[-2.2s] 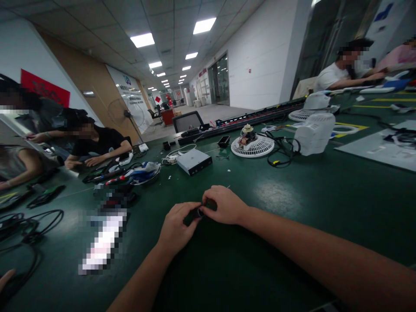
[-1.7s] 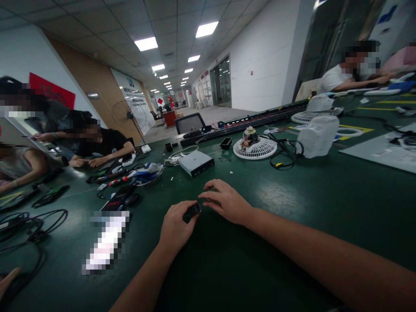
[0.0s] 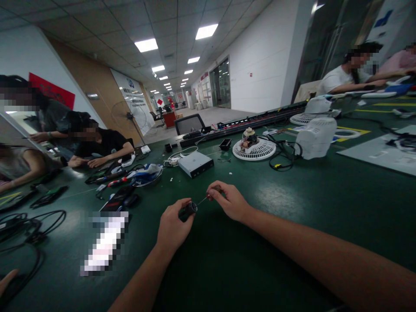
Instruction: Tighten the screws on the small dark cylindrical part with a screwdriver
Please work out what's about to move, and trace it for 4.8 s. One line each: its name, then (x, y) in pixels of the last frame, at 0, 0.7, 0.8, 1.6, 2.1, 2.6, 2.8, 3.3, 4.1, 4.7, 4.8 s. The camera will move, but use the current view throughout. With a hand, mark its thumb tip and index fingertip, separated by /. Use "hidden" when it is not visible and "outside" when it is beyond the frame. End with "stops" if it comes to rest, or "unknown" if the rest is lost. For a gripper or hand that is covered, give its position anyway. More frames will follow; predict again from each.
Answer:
right hand: (209, 191)/(208, 194) (209, 191)/(207, 193) (209, 191)/(206, 193) (209, 189)/(207, 193) (209, 188)/(209, 192) (210, 188)/(208, 191) (209, 190)/(208, 194) (210, 186)/(210, 192) (210, 187)/(209, 191) (209, 203)/(204, 200) (208, 200)/(203, 198)

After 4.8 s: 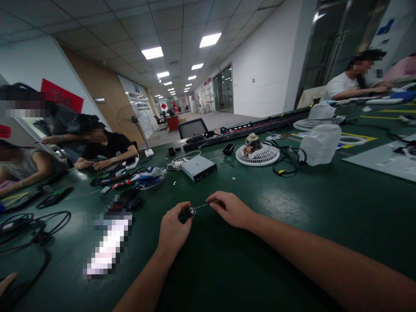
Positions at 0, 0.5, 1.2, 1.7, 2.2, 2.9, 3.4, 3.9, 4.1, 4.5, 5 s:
small dark cylindrical part: (187, 214) (191, 215) (189, 217) (187, 214) (184, 213) (195, 216) (196, 223) stops
small red and black screwdriver: (211, 203) (215, 202) (213, 206) (214, 208) (205, 209) (210, 204) (209, 208) stops
small round metal cap: (192, 211) (197, 212) (203, 214) (203, 214) (202, 213) (202, 212) (204, 219) stops
left hand: (189, 216)/(189, 204) (195, 218)/(194, 204) (193, 221)/(193, 204) (192, 216)/(191, 203) (187, 214)/(185, 201) (200, 220)/(200, 205) (202, 226)/(205, 213) (204, 227)/(203, 213) stops
right hand: (211, 205)/(205, 203) (214, 204)/(210, 204) (212, 210)/(209, 207) (214, 209)/(215, 208) (201, 216)/(202, 212) (204, 213)/(202, 210) (205, 223)/(204, 215) (205, 219)/(204, 215) (206, 219)/(205, 216) (205, 218)/(206, 216) (206, 215)/(204, 212)

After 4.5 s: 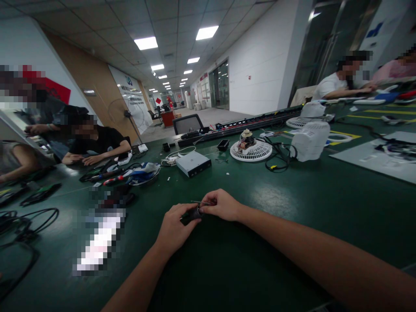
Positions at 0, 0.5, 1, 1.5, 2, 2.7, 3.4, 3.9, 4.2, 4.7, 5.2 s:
small dark cylindrical part: (190, 216) (190, 215) (189, 215) (190, 215) (190, 217) (190, 220) (182, 208) (183, 210) (184, 210) stops
small round metal cap: (199, 212) (199, 212) (198, 211) (198, 211) (198, 213) (198, 218) (189, 204) (190, 206) (191, 207) (192, 207) (193, 210)
left hand: (197, 220)/(199, 206) (197, 218)/(198, 205) (197, 218)/(197, 206) (197, 218)/(197, 204) (198, 220)/(200, 208) (198, 224)/(202, 212) (188, 211)/(187, 200) (189, 212)/(188, 203) (189, 213)/(190, 203) (189, 214)/(190, 204) (190, 215)/(191, 206)
right hand: (200, 212)/(201, 210) (201, 210)/(199, 206) (199, 212)/(198, 208) (199, 212)/(199, 209) (200, 215)/(200, 207) (200, 218)/(201, 212) (204, 200)/(204, 200) (205, 200)/(203, 200) (206, 200)/(205, 200) (207, 201)/(207, 201) (207, 206)/(208, 206)

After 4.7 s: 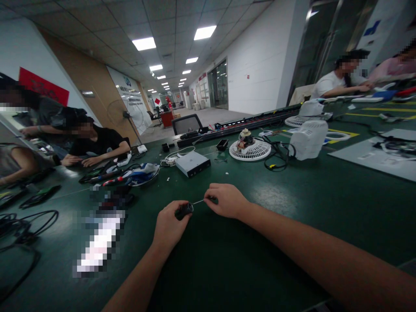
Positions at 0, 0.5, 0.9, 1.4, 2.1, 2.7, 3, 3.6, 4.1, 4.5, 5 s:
small dark cylindrical part: (184, 210) (185, 212) (186, 213) (182, 210) (182, 210) (189, 215) (189, 218) (188, 215) (179, 207) (182, 209) (184, 210)
small red and black screwdriver: (208, 198) (209, 204) (208, 203) (207, 199) (202, 195) (200, 203) (203, 207) (201, 204) (205, 196) (209, 197) (210, 194)
small round metal cap: (191, 207) (192, 211) (196, 210) (198, 207) (198, 209) (198, 210) (198, 214) (197, 211) (186, 203) (190, 206) (191, 206)
left hand: (188, 214)/(189, 204) (189, 216)/(191, 207) (190, 216)/(192, 206) (188, 212)/(187, 202) (188, 211)/(185, 201) (197, 218)/(197, 205) (198, 221)/(200, 209) (196, 218)/(197, 206) (185, 209)/(181, 199) (188, 212)/(188, 201) (190, 213)/(190, 203)
right hand: (207, 201)/(207, 201) (207, 206)/(207, 206) (206, 206)/(206, 206) (206, 200)/(208, 201) (201, 200)/(200, 200) (199, 210)/(197, 207) (197, 217)/(201, 206) (200, 211)/(198, 205) (205, 196)/(202, 196) (207, 197)/(203, 198) (208, 194)/(205, 196)

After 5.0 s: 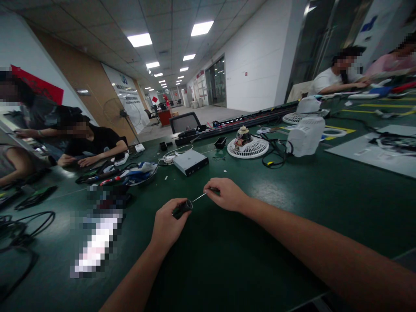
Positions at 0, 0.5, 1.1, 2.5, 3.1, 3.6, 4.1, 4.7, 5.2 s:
small dark cylindrical part: (182, 209) (182, 209) (182, 209) (185, 209) (192, 214) (191, 216) (184, 209) (179, 207) (180, 208)
small red and black screwdriver: (208, 192) (207, 192) (208, 194) (213, 183) (203, 201) (199, 204) (204, 189) stops
small round metal cap: (190, 205) (189, 204) (213, 207) (210, 201) (199, 209) (198, 212) (190, 204) (185, 203) (187, 203)
left hand: (188, 211)/(189, 201) (187, 212)/(188, 201) (187, 211)/(189, 201) (187, 212)/(190, 199) (195, 219)/(199, 203) (194, 219)/(199, 205) (189, 211)/(189, 200) (184, 210)/(183, 200) (185, 210)/(186, 201)
right hand: (206, 192)/(204, 194) (205, 192)/(204, 194) (205, 192)/(206, 195) (208, 201)/(217, 193) (201, 209)/(203, 205) (199, 213)/(207, 210) (203, 188)/(208, 199) (205, 189)/(202, 189) (205, 190)/(202, 191)

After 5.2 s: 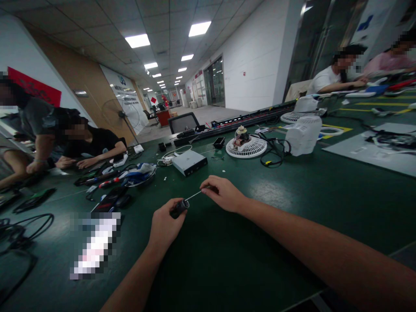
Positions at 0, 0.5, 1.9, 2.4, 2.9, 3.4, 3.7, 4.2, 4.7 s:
small round metal cap: (186, 204) (188, 205) (189, 205) (188, 205) (189, 204) (191, 207) (195, 206) (212, 220) (212, 220)

